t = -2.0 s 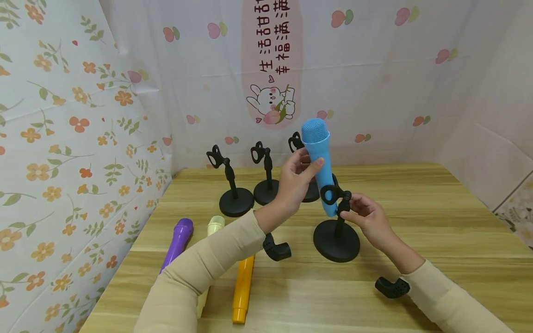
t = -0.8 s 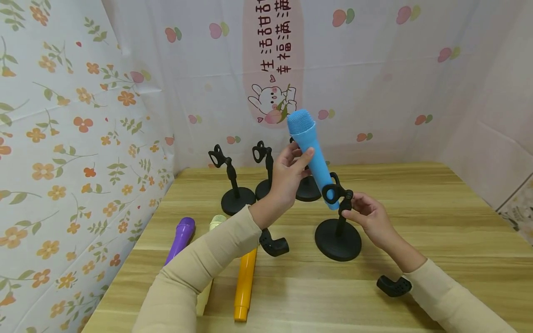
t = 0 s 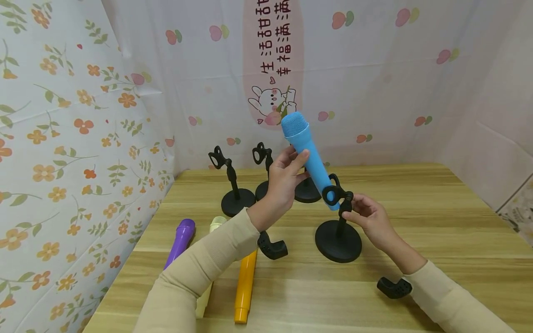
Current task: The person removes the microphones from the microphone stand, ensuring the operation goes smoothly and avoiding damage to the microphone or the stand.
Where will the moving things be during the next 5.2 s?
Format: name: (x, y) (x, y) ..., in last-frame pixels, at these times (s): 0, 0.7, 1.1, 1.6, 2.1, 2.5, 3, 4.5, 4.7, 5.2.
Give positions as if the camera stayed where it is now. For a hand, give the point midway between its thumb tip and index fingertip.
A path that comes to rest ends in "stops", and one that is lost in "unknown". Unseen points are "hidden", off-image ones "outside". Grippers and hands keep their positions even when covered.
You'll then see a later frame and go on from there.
blue toy microphone: (313, 160) (308, 162) (306, 162) (304, 161) (301, 159) (297, 157) (295, 157) (283, 160) (283, 162) (281, 169)
left hand: (308, 147) (300, 147) (298, 146) (295, 144) (291, 142) (287, 141) (284, 140) (275, 143) (275, 145) (275, 151)

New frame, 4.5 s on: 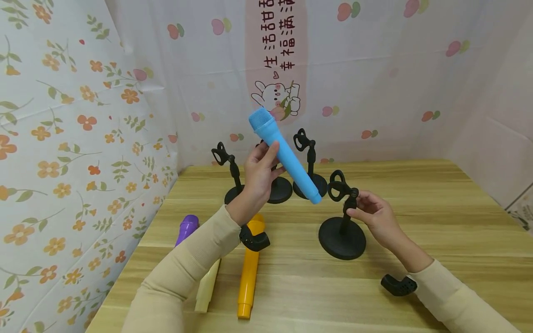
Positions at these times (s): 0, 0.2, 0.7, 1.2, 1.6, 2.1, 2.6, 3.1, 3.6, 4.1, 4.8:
blue toy microphone: (286, 157) (287, 159) (284, 166) (288, 179) (291, 192) (292, 207) (294, 221) (296, 233) (298, 241) (299, 248) (299, 256)
black microphone stand: (345, 223) (345, 223) (345, 223) (345, 223) (345, 223) (345, 222) (348, 219) (351, 209) (357, 193) (360, 180) (359, 169)
left hand: (279, 140) (278, 142) (278, 148) (283, 159) (289, 171) (293, 184) (295, 198) (297, 207) (299, 216) (301, 224) (302, 232)
right hand: (353, 206) (352, 205) (353, 206) (353, 207) (352, 206) (352, 206) (356, 202) (361, 191) (369, 174) (369, 160) (368, 147)

